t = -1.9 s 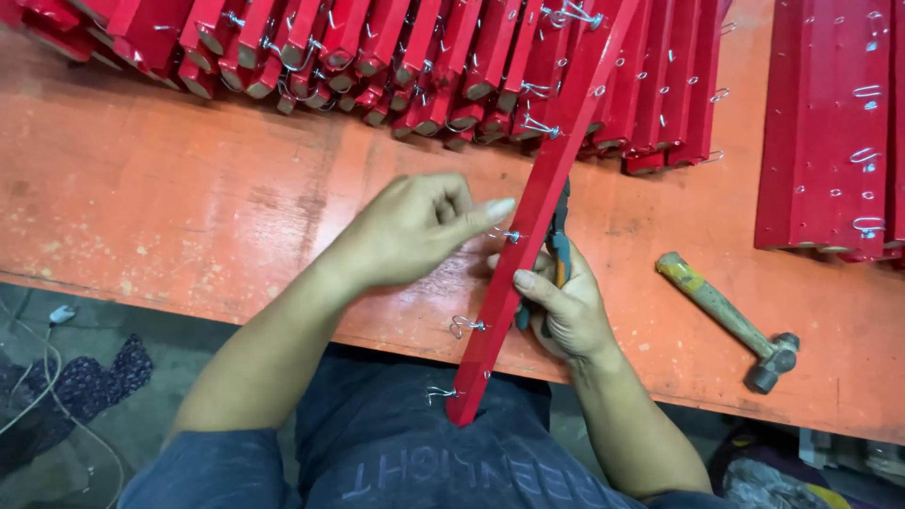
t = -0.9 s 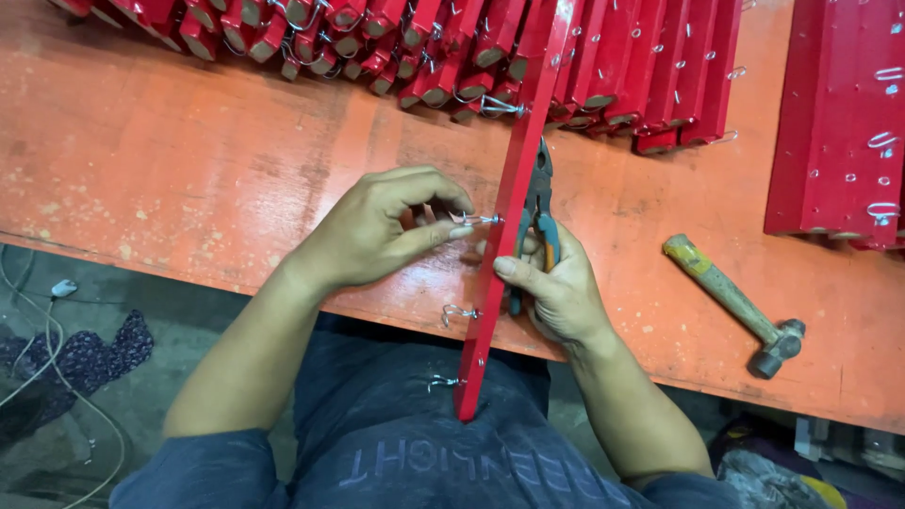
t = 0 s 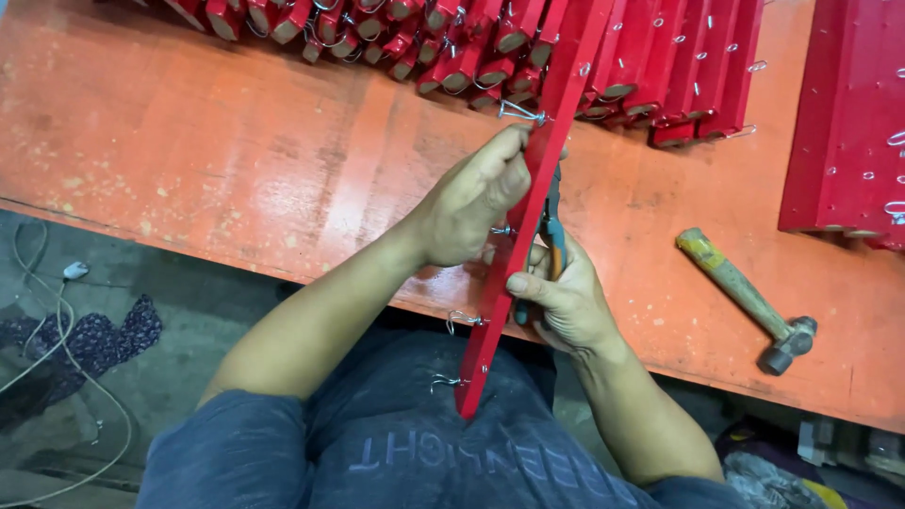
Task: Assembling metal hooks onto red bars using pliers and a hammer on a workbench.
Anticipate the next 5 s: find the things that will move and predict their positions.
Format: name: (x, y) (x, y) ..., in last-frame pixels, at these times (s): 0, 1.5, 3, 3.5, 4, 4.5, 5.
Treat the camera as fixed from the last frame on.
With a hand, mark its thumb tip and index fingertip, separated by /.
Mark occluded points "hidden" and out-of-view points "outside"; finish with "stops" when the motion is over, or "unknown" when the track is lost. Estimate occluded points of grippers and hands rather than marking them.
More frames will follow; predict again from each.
red bar with metal hooks: (519, 233) (510, 235) (489, 196) (520, 174) (581, 176) (774, 245) (555, 191)
pliers with teal and orange handles: (553, 229) (562, 279) (540, 266) (568, 162) (625, 137) (649, 152) (636, 141)
left hand: (530, 164)/(556, 159) (543, 196)/(538, 182) (500, 101)/(504, 144) (515, 56)/(546, 79) (512, 166)/(479, 141) (572, 244)/(538, 178) (540, 274)/(533, 221)
right hand: (504, 282)/(516, 222) (584, 298)/(564, 320) (549, 281)/(510, 275) (540, 210)/(537, 190) (641, 174)/(586, 144) (662, 178)/(587, 173) (588, 150)/(566, 132)

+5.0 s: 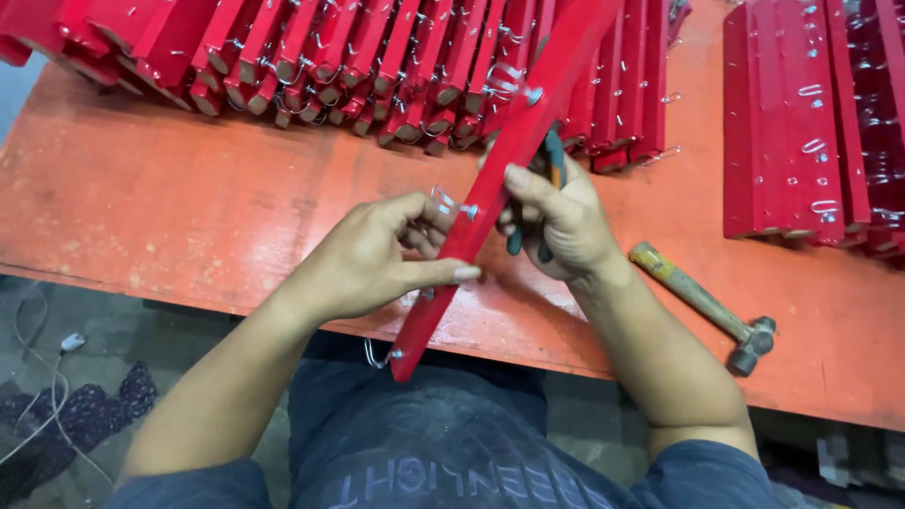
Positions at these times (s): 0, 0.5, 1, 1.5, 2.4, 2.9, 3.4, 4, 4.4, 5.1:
red bar with metal hooks: (484, 209) (433, 274) (408, 286) (396, 302) (378, 298) (394, 278) (426, 288) (425, 297) (400, 300) (371, 312)
pliers with teal and orange handles: (549, 163) (475, 183) (449, 191) (486, 230) (416, 273) (462, 216) (470, 220) (468, 227) (449, 230) (497, 190)
left hand: (474, 280)/(467, 236) (436, 209)/(451, 140) (428, 215)/(433, 155) (431, 236)/(423, 184) (402, 230)/(388, 192) (410, 183)/(418, 142) (356, 18)/(399, 38) outside/(414, 12) (388, 15)/(409, 32) (401, 129)/(391, 58)
right hand: (508, 173)/(492, 161) (434, 248)/(434, 197) (408, 268)/(430, 232) (508, 249)/(499, 268) (432, 254)/(407, 308) (450, 244)/(438, 218) (434, 276)/(446, 231) (430, 286)/(441, 242) (412, 286)/(426, 253) (512, 217)/(503, 227)

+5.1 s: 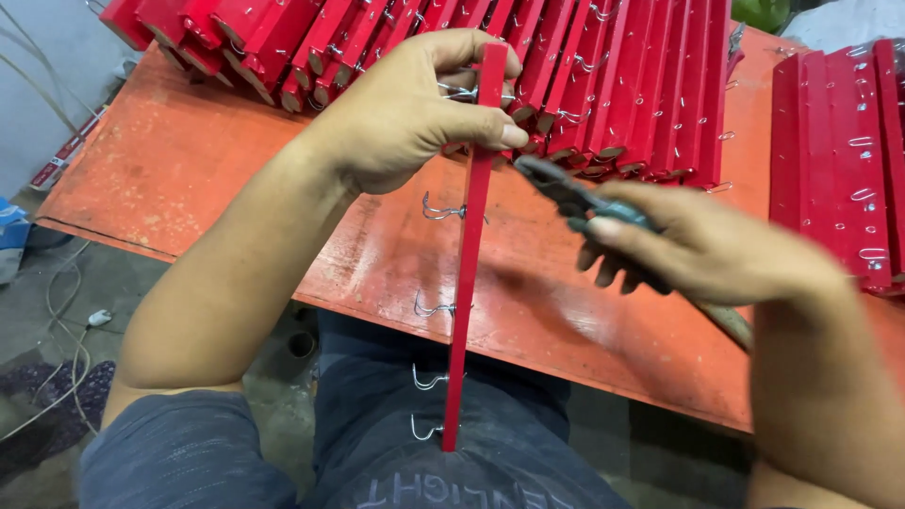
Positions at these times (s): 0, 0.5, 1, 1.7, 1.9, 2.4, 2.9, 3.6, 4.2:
red bar with metal hooks: (462, 307) (464, 316) (451, 304) (450, 280) (464, 274) (622, 151) (654, 58) (583, 58) (604, 62)
pliers with teal and orange handles: (583, 205) (587, 154) (521, 179) (495, 233) (492, 274) (671, 145) (716, 7) (683, 43) (658, 69)
left hand: (516, 140)/(514, 76) (523, 158)/(520, 101) (488, 142)/(487, 90) (474, 94)/(474, 50) (495, 70)/(486, 25) (601, 21)/outside (583, 74)/(575, 51) (576, 57)/(576, 49) (591, 59)/(596, 41)
right hand: (599, 231)/(581, 241) (613, 175)/(594, 200) (537, 169)/(521, 222) (492, 255)/(469, 243) (474, 321)/(500, 303) (603, 181)/(626, 168) (665, 11)/outside outside/(620, 1) (683, 20)/(682, 28)

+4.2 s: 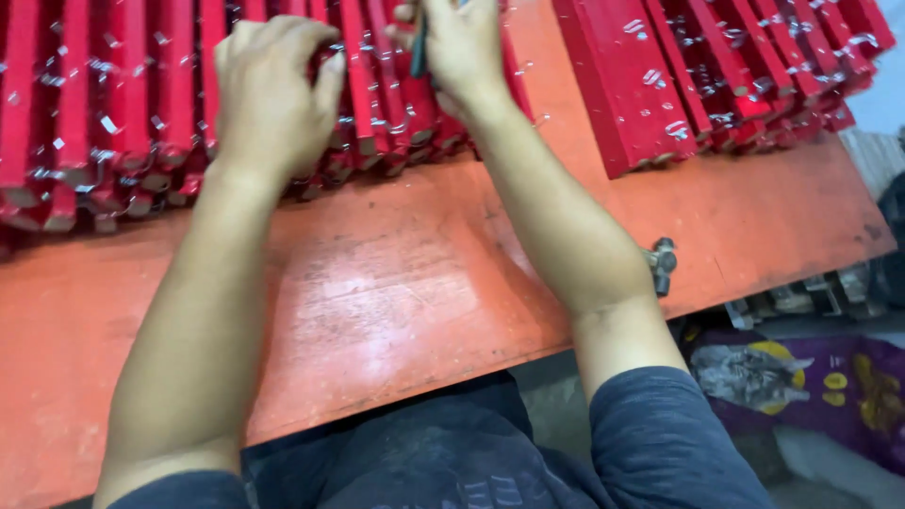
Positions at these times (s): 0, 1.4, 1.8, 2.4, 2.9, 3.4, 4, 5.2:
pliers with teal and orange handles: (420, 40) (751, 17) (763, 4) (740, 52) (683, 44) (491, 44) (373, 180) (367, 184)
red bar with metal hooks: hidden hidden outside (614, 1) (470, 85) (411, 122) (352, 270) (313, 359)
left hand: (339, 59)/(335, 36) (655, 151)/(662, 100) (648, 160)/(648, 109) (563, 3)/outside (420, 104)/(393, 136) (403, 170)/(374, 185) outside (167, 14)/(267, 99)
right hand: outside (773, 46)/(785, 24) (789, 28)/(808, 3) (779, 40)/(780, 27) (661, 17)/(673, 12) (402, 83)/(403, 78) (348, 267)/(331, 236) (384, 234)/(394, 224)

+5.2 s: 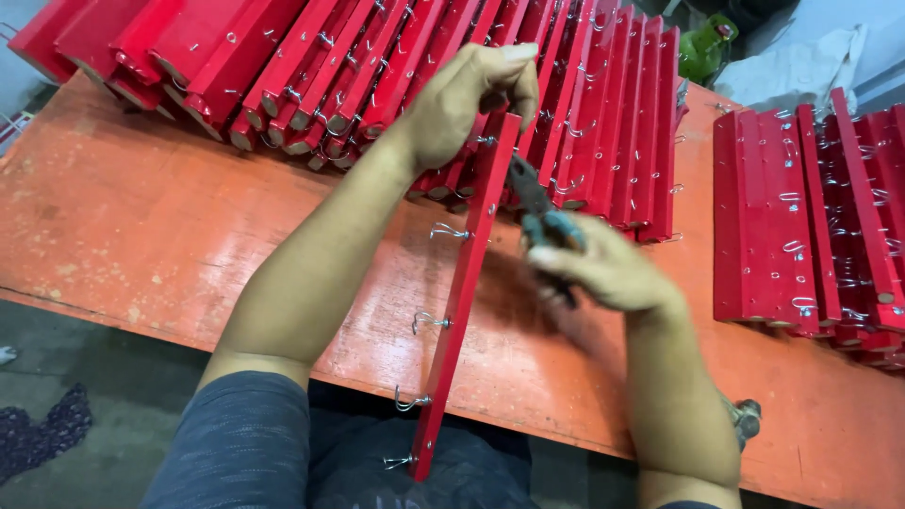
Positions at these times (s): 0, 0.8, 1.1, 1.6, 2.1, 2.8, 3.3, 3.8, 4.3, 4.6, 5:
pliers with teal and orange handles: (539, 215) (591, 219) (573, 221) (514, 235) (513, 239) (504, 241) (520, 241) (522, 293) (518, 293) (498, 303) (472, 308)
red bar with metal hooks: (455, 322) (471, 342) (463, 336) (460, 330) (467, 322) (453, 316) (429, 322) (438, 340) (437, 340) (433, 330) (436, 326)
left hand: (522, 52)/(529, 125) (569, 125)/(535, 162) (550, 111)/(526, 158) (536, 98)/(519, 140) (521, 40)/(543, 121) (462, 145)/(504, 136) (463, 158)/(459, 184) (485, 205)/(491, 201) (482, 202)/(485, 202) (470, 192)/(486, 183) (471, 187)/(482, 183)
right hand: (535, 258)/(539, 256) (607, 230)/(591, 256) (585, 201)/(583, 259) (536, 211)/(503, 285) (513, 243)/(485, 260) (473, 270)/(476, 258) (515, 275)/(496, 246) (542, 309)/(529, 325) (530, 301)/(526, 323) (508, 293)/(493, 340) (486, 300)/(451, 336)

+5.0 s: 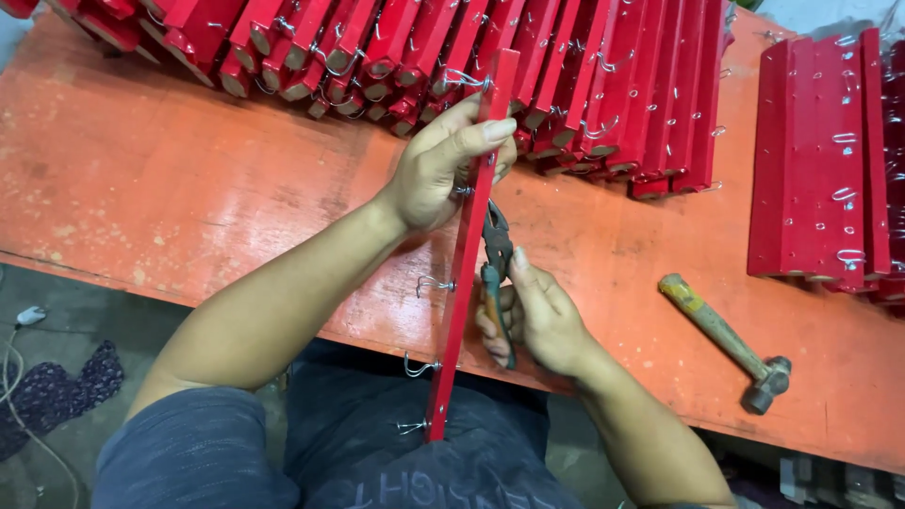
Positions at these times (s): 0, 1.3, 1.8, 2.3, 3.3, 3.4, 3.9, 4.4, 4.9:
pliers with teal and orange handles: (498, 266) (575, 249) (562, 271) (594, 312) (559, 328) (545, 329) (528, 327) (572, 292) (550, 216)
red bar with metal hooks: (461, 286) (541, 247) (528, 273) (518, 263) (512, 264) (512, 260) (515, 255) (509, 237) (502, 226)
left hand: (499, 129)/(511, 125) (533, 160)/(568, 148) (548, 197)/(573, 198) (559, 215)/(559, 215) (556, 224)/(543, 218) (552, 222)/(545, 213) (554, 208)/(560, 200) (532, 157)/(532, 189) (484, 134)/(499, 138)
right hand: (513, 256)/(476, 296) (517, 286)/(540, 261) (507, 315)/(525, 283) (611, 331)/(596, 354) (570, 314)/(572, 375) (560, 316)/(544, 375) (534, 333)/(507, 359) (544, 323)/(544, 290) (517, 268)/(515, 232)

